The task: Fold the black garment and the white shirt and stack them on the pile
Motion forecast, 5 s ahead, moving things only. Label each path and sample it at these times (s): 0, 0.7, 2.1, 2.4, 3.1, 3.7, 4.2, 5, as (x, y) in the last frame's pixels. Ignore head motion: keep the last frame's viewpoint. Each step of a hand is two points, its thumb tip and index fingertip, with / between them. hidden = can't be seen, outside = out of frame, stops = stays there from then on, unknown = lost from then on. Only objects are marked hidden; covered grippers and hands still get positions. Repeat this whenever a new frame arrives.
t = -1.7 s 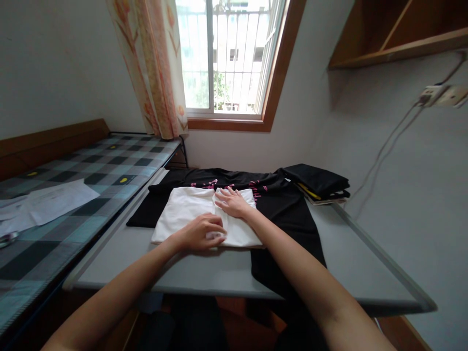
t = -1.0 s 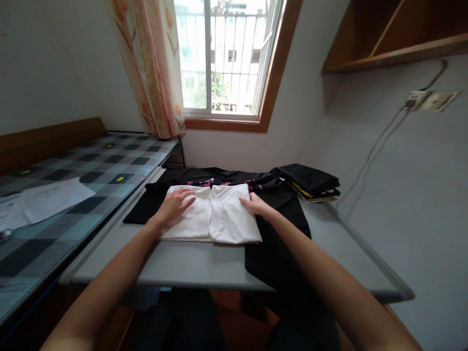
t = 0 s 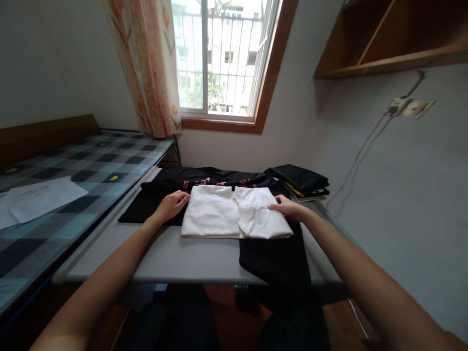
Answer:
white shirt: (235, 212) (211, 212) (208, 210) (208, 208) (230, 205) (270, 177) (285, 175) (301, 173)
left hand: (191, 197)/(191, 201) (199, 200)/(196, 192) (195, 197)/(192, 200) (203, 198)/(198, 192) (220, 203)/(215, 193) (198, 175)/(196, 174) (192, 198)/(194, 193) (192, 198)/(192, 195)
right hand: (267, 207)/(270, 200) (217, 205)/(216, 194) (210, 215)/(212, 199) (211, 211)/(212, 198) (250, 205)/(250, 197) (271, 167)/(268, 166) unknown

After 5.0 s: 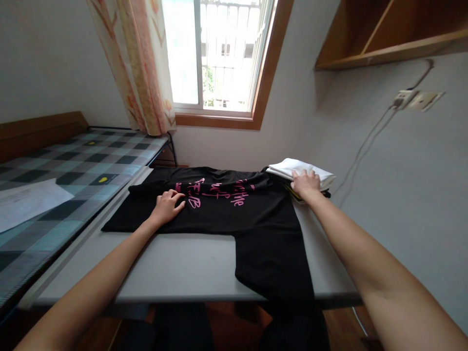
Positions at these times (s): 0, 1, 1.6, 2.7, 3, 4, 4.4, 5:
black T-shirt with pink lettering: (217, 204) (216, 203) (212, 196) (212, 194) (209, 203) (210, 192) (212, 200) (212, 204)
left hand: (184, 202)/(185, 197) (179, 199)/(177, 193) (175, 192)/(171, 183) (174, 192)/(173, 183) (165, 206)/(165, 194) (176, 192)/(172, 182) (167, 193)/(159, 187) (166, 179)/(156, 174)
right hand: (293, 179)/(292, 173) (262, 209)/(264, 197) (248, 197)/(250, 188) (246, 200)/(248, 190) (250, 212)/(251, 199) (249, 197)/(251, 189) (257, 213)/(258, 201) (261, 223)/(262, 209)

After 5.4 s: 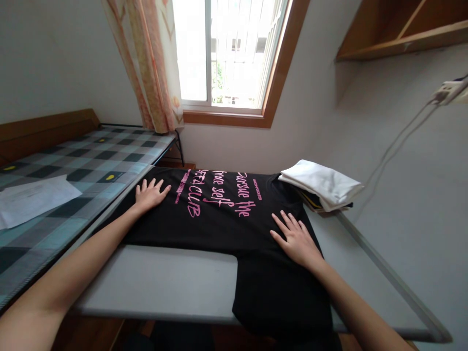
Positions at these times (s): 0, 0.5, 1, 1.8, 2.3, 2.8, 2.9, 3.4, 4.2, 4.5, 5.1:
left hand: (169, 186)/(161, 180) (170, 196)/(164, 186) (166, 191)/(162, 185) (176, 195)/(170, 187) (173, 194)/(169, 185) unknown
right hand: (271, 231)/(272, 215) (267, 223)/(269, 208) (267, 210)/(269, 201) (270, 211)/(270, 200) (266, 215)/(267, 204) stops

